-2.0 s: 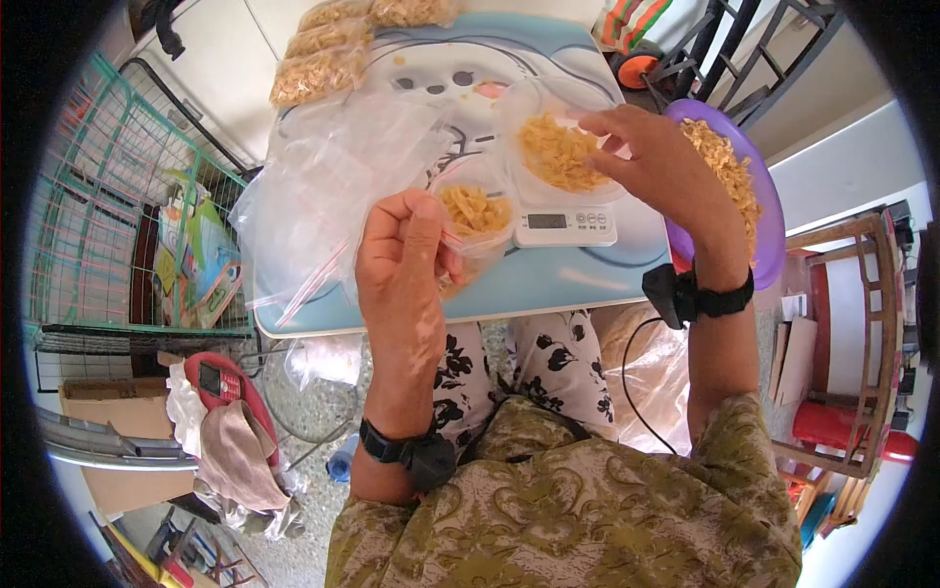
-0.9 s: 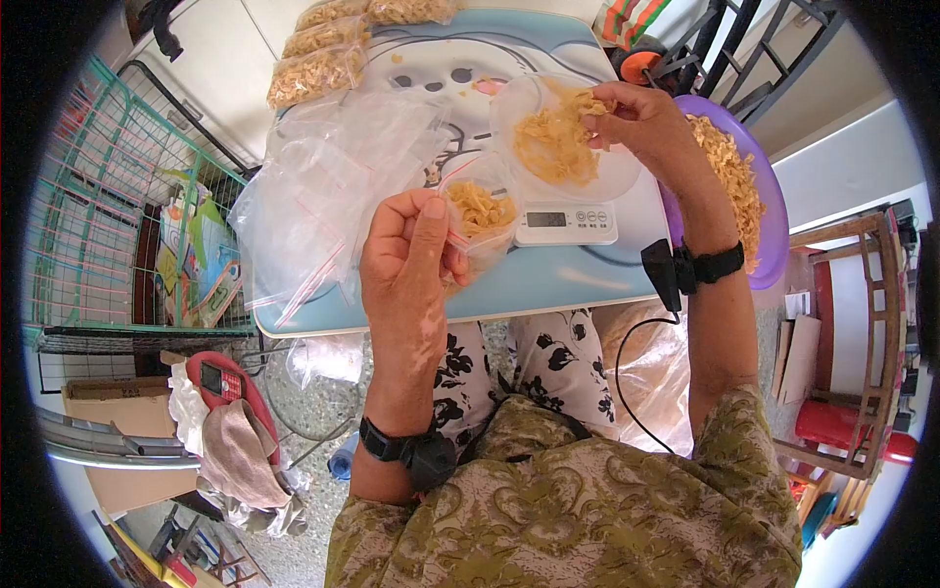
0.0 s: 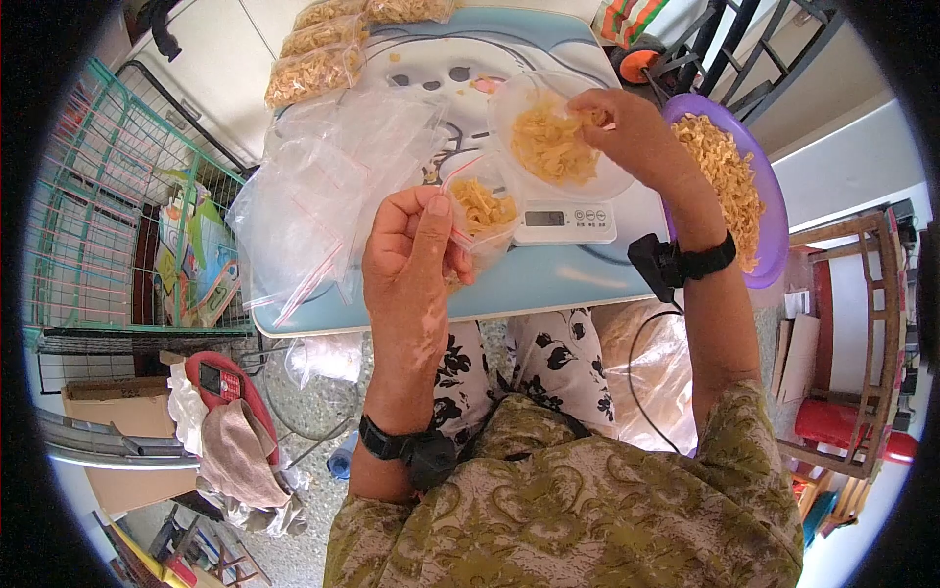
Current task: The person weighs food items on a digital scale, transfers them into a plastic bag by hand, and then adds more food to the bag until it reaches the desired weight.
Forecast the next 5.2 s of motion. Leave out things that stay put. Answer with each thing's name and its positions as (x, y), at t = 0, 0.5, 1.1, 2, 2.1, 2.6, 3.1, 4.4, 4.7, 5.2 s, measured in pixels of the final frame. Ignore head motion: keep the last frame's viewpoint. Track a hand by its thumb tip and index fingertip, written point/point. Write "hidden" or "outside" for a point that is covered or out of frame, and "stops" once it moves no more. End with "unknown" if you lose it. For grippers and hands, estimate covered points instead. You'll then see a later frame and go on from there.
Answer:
clear zip bag of dried yellow strips: (480, 220) (476, 231) (473, 223) (481, 221) (480, 222) (460, 239) (467, 251) (442, 234) (469, 226) (481, 229)
handful of dried yellow strips: (579, 123) (561, 145) (566, 136) (539, 127) (507, 142) (448, 205) hidden hidden hidden hidden
single dried yellow strip: hidden hidden hidden hidden hidden hidden hidden (586, 296) (597, 292) (621, 284)
left hand: (437, 197)/(446, 197) (431, 210)/(441, 209) (428, 203)/(437, 201) (437, 199)/(446, 201) (434, 196)/(446, 202) (415, 200)/(428, 202) (438, 202)/(445, 203) (385, 212)/(396, 220) (405, 204)/(419, 207) (419, 212)/(431, 215)
right hand: (584, 135)/(575, 102) (566, 170)/(559, 115) (574, 140)/(573, 120) (549, 130)/(542, 102) (512, 156)/(513, 123) (480, 229)/(468, 205) (476, 251)/(472, 238) (618, 241)/(614, 227) (596, 295)/(607, 283) (606, 283)/(614, 278)

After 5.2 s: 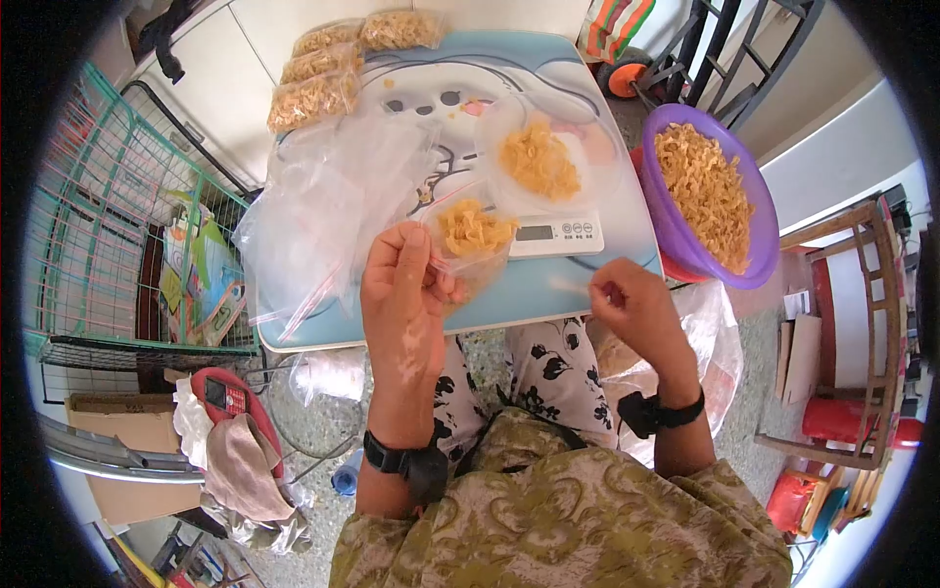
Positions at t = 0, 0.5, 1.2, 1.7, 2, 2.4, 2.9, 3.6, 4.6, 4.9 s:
clear zip bag of dried yellow strips: (472, 243) (467, 243) (461, 248) (469, 246) (470, 246) (456, 268) (446, 258) (433, 248) stops
small bunch of dried yellow strips: hidden hidden (528, 150) (555, 121) (542, 122) (440, 238) (445, 236) hidden hidden hidden
left hand: (414, 229)/(425, 231) (410, 234)/(421, 233) (409, 233)/(420, 237) (417, 231)/(429, 233) (419, 227)/(430, 230) (414, 229)/(426, 229) (407, 231)/(420, 233) (374, 235)/(388, 233) (448, 259)/(444, 237) (428, 247)/(422, 220)
right hand: (596, 292)/(603, 286) (543, 159)/(542, 128) (526, 151)/(535, 146) (567, 103)/(560, 98) (554, 110)/(546, 98) (467, 243)/(469, 235) (465, 249)/(472, 236) (488, 213)/(493, 195) (466, 231)/(470, 215) (472, 231)/(475, 217)

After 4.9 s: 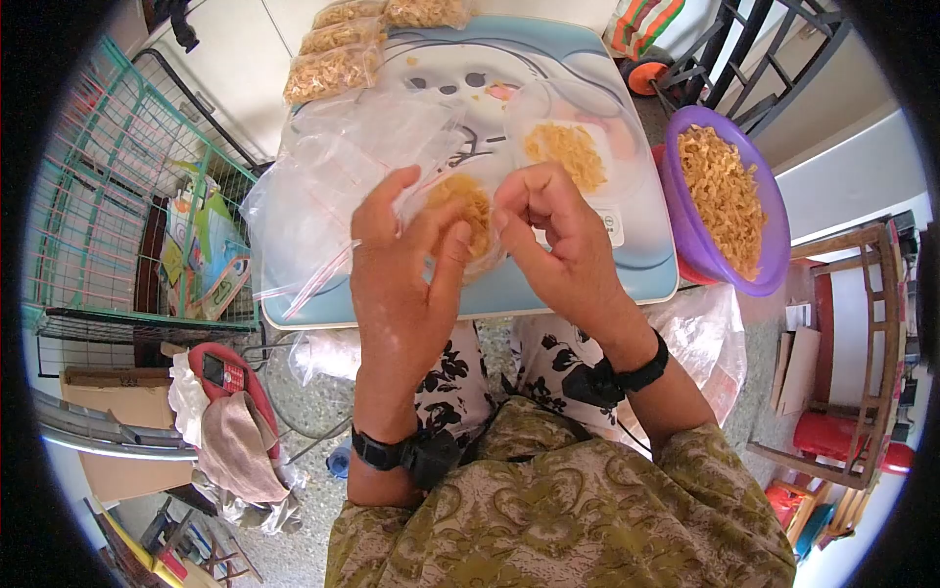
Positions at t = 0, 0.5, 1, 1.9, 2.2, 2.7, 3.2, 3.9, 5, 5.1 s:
clear zip bag of dried yellow strips: (463, 220) (473, 222) (475, 221) (472, 223) (472, 223) (473, 235) (481, 235) (485, 234) (504, 232) (503, 231)
small bunch of dried yellow strips: hidden hidden hidden hidden hidden hidden (561, 144) (550, 149) (593, 115) (572, 122)
left hand: (456, 226)/(451, 198) (466, 229)/(461, 201) (461, 229)/(453, 200) (451, 225)/(435, 232) (424, 203)/(422, 193) (414, 203)/(423, 202) (427, 202)/(435, 200) (431, 204)/(438, 193) (465, 205)/(460, 181) (465, 205)/(460, 182)
right hand: (502, 213)/(507, 198) (513, 213)/(518, 198) (510, 216)/(515, 201) (515, 210)/(520, 195) (520, 219)/(527, 208) (611, 142)/(611, 107) (575, 165)/(563, 119) (571, 158)/(554, 140) (595, 116)/(586, 100) (567, 139)/(562, 117)

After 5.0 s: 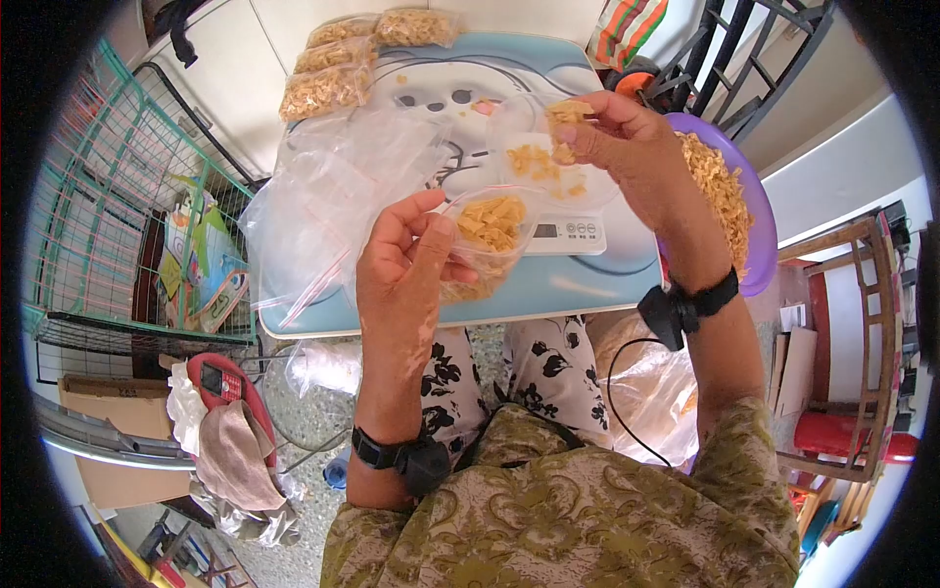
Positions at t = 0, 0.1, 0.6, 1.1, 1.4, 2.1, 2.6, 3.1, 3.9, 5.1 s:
clear zip bag of dried yellow strips: (485, 241) (484, 240) (471, 257) (468, 263) (467, 259) (454, 257) (449, 244) (453, 243) (457, 243) (463, 243)
small bunch of dried yellow strips: (567, 128) (546, 136) (475, 226) (458, 236) (468, 227) hidden hidden hidden hidden hidden
left hand: (447, 216)/(443, 195) (447, 217)/(444, 195) (441, 217)/(437, 197) (435, 217)/(436, 211) (431, 214)/(433, 205) (419, 213)/(422, 204) (394, 216)/(398, 202) (400, 219)/(404, 206) (407, 222)/(410, 208) (414, 218)/(422, 207)
right hand: (568, 129)/(561, 114) (540, 152)/(537, 131) (484, 238)/(482, 215) (479, 246)/(482, 230) (474, 240)/(476, 220) (493, 271)/(475, 243) (532, 207)/(511, 187) (539, 164)/(519, 157) (571, 134)/(564, 133) (551, 167)/(534, 144)

